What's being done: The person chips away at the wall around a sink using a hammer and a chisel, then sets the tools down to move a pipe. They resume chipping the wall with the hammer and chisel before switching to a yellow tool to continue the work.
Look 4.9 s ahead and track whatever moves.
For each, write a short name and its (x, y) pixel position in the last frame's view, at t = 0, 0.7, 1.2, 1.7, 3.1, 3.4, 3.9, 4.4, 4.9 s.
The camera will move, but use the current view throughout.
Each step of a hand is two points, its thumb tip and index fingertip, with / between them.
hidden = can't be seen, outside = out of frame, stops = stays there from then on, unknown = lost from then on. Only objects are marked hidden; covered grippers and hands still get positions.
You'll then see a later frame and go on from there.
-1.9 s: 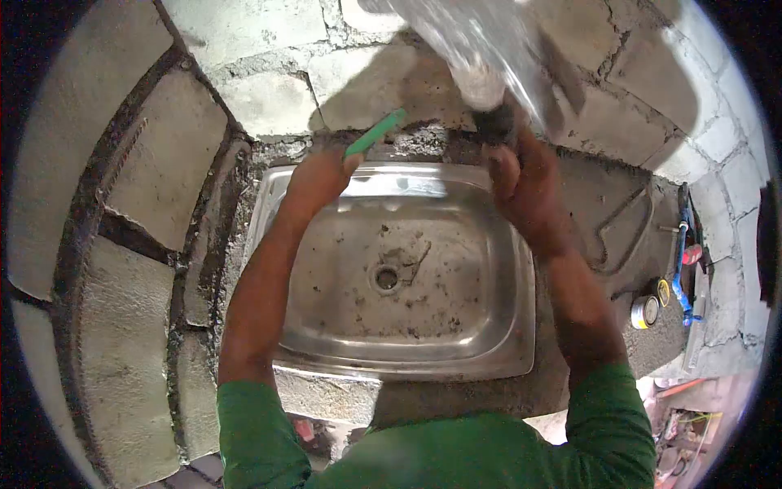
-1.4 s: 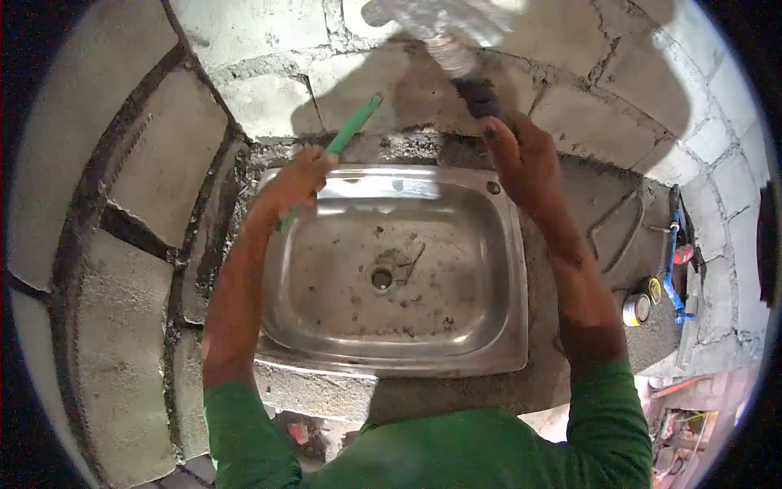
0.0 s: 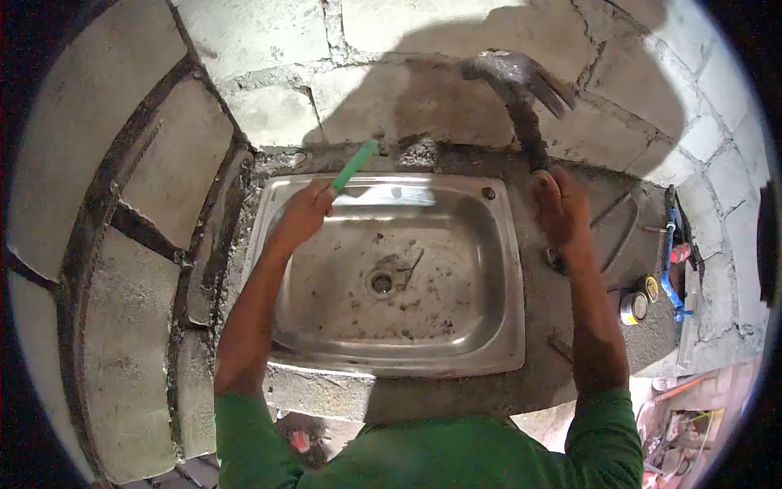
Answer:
claw hammer with dark handle: (529, 134) (465, 134) (400, 137) (404, 128) (576, 308) stops
short green pipe: (342, 178) (348, 154) (345, 156) (347, 159) (241, 242) stops
left hand: (333, 196)/(334, 191) (344, 167)/(331, 174) (343, 164)/(333, 170) (346, 174)/(336, 177) (328, 397)/(315, 388) (359, 452)/(366, 442) (350, 432)/(349, 435) (256, 448)/(249, 453) (184, 451)/(187, 463)
right hand: (536, 178)/(537, 186) (475, 168)/(485, 172) (417, 152)/(436, 149) (425, 152)/(443, 150) (508, 455)/(509, 450) (511, 457)/(512, 453) (514, 440)/(513, 443) (513, 416)/(512, 421) (525, 449)/(522, 441)

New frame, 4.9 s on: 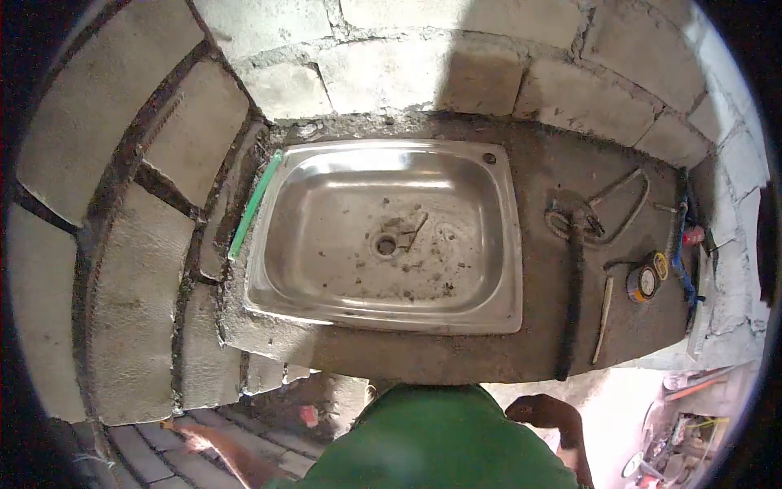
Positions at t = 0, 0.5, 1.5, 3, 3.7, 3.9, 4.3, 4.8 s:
claw hammer with dark handle: (575, 271) (575, 271) (575, 271) (583, 273) (592, 229) (541, 195) (548, 116) (507, 28)
chisel with yellow hand guard: hidden hidden (237, 463) (326, 38) (345, 49) (361, 46) (352, 50) (357, 51)
left hand: (188, 412)/(190, 426) (173, 413)/(177, 422) (221, 447)/(209, 444) (327, 26)/(314, 11) (367, 56)/(325, 32) (381, 66)/(346, 26) (371, 65)/(366, 51) (372, 64)/(369, 51)
right hand: (521, 425)/(520, 417) (612, 306)/(615, 299) (572, 291)/(589, 265) (579, 297)/(582, 288) (559, 260)/(563, 250) (522, 238)/(525, 231) (534, 187)/(537, 169) (520, 80)/(531, 81)

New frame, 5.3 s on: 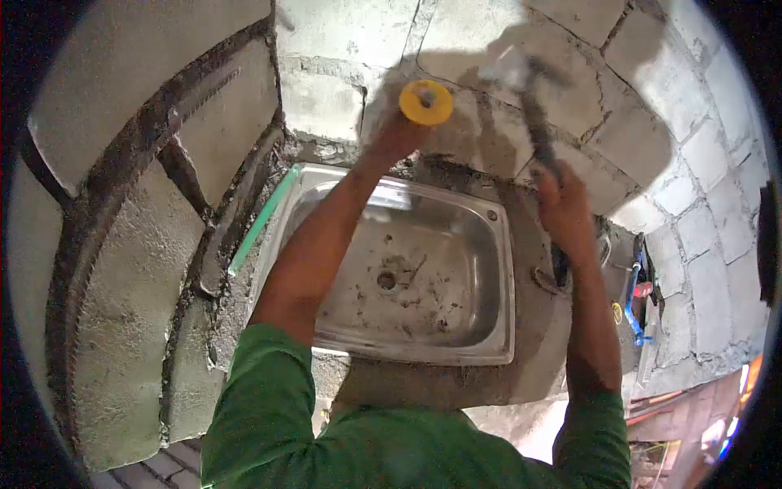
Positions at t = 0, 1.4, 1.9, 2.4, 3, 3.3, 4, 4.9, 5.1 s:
claw hammer with dark handle: (542, 147) (733, 172) (689, 179) (596, 169) (625, 145) (672, 163) (615, 95) (614, 193) (601, 223)
chisel with yellow hand guard: (424, 106) (463, 119) (427, 81) (434, 102) (444, 132) (435, 117) (438, 115) (435, 144) (458, 201)
left hand: (431, 121)/(431, 102) (452, 130)/(457, 114) (439, 112)/(440, 101) (443, 123)/(445, 99) (440, 141)/(444, 127) (441, 136)/(445, 123) (441, 132)/(442, 114) (441, 160)/(444, 143) (456, 200)/(459, 179)
right hand: (538, 170)/(542, 163) (669, 162)/(663, 153) (654, 200)/(650, 195) (581, 198)/(582, 192) (608, 177)/(607, 167) (637, 198)/(632, 190) (597, 128)/(596, 131) (610, 229)/(596, 233) (593, 258)/(582, 259)

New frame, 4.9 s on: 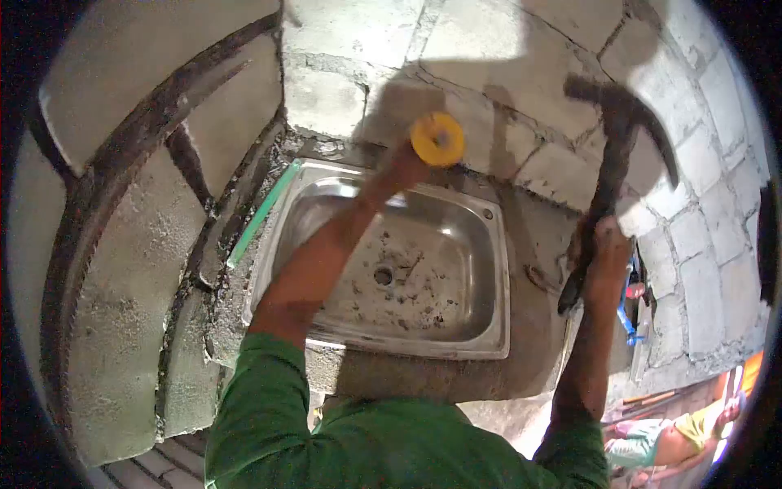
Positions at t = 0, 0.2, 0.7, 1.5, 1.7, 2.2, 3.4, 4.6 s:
claw hammer with dark handle: (607, 189) (595, 219) (597, 246) (604, 177) (691, 226) (688, 209) (569, 223) (508, 156)
chisel with yellow hand guard: (436, 142) (457, 197) (448, 171) (437, 148) (446, 146) (449, 141) (441, 125) (442, 116)
left hand: (442, 157)/(445, 141) (455, 197)/(458, 176) (449, 176)/(448, 158) (440, 158)/(437, 143) (447, 162)/(446, 147) (445, 155)/(443, 144) (440, 127)/(437, 111) (434, 141)/(441, 129)
right hand: (604, 223)/(591, 228) (588, 251)/(577, 253) (569, 258)/(567, 246) (577, 216)/(586, 207) (695, 235)/(666, 225) (700, 215)/(674, 202) (569, 253)/(567, 253) (509, 182)/(516, 176)

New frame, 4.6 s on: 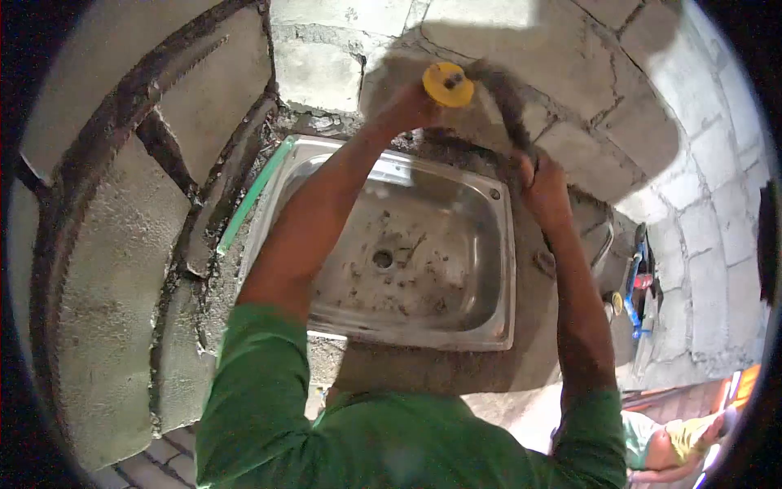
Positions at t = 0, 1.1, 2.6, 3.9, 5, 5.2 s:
claw hammer with dark handle: (519, 134) (519, 136) (522, 129) (677, 148) (673, 147) (654, 164)
chisel with yellow hand guard: (446, 88) (448, 87) (430, 111) (447, 105) (466, 87) (469, 88)
left hand: (437, 115)/(444, 102) (445, 107)/(448, 89) (429, 125)/(437, 111) (438, 117)/(446, 104) (458, 106)/(466, 87) (467, 102)/(472, 87)
right hand: (520, 164)/(527, 157) (558, 160)/(557, 161) (531, 167)/(541, 168) (650, 167)/(626, 160) (653, 173)/(630, 178) (652, 194)/(625, 199)

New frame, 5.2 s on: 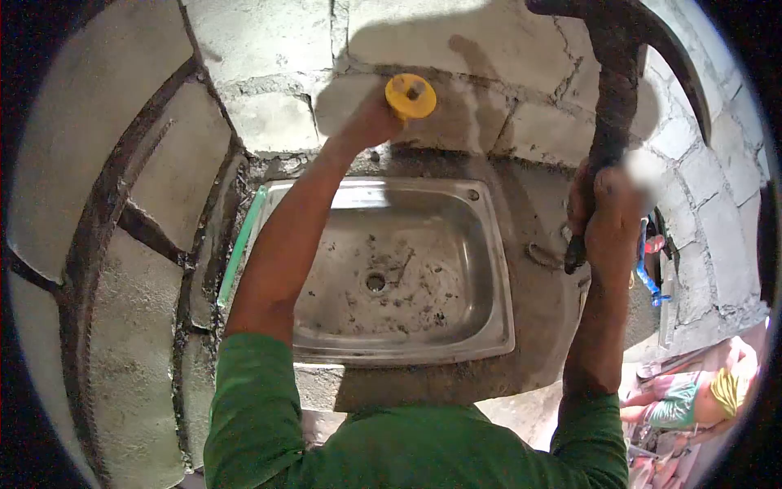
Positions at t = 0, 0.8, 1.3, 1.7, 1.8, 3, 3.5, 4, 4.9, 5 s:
claw hammer with dark handle: (611, 128) (495, 151) (498, 149) (691, 153) (489, 146) (476, 94) (587, 37) (537, 172) (566, 241) (568, 237)
chisel with yellow hand guard: (409, 99) (428, 101) (425, 105) (423, 105) (421, 102) (380, 95) (393, 91) (441, 195) (371, 90) (364, 97)
left hand: (410, 114)/(413, 97) (417, 121)/(420, 113) (415, 127)/(419, 115) (419, 120)/(423, 95) (423, 118)/(423, 95) (383, 111)/(382, 96) (390, 107)/(390, 92) (435, 195)/(439, 182) (389, 109)/(386, 98) (386, 113)/(382, 102)
right hand: (614, 166)/(587, 178) (509, 176)/(510, 160) (494, 194)/(498, 179) (671, 141)/(631, 134) (492, 172)/(500, 177) (468, 139)/(473, 121) (549, 43)/(564, 45) (544, 196)/(541, 209) (572, 258)/(562, 273) (573, 256)/(561, 273)

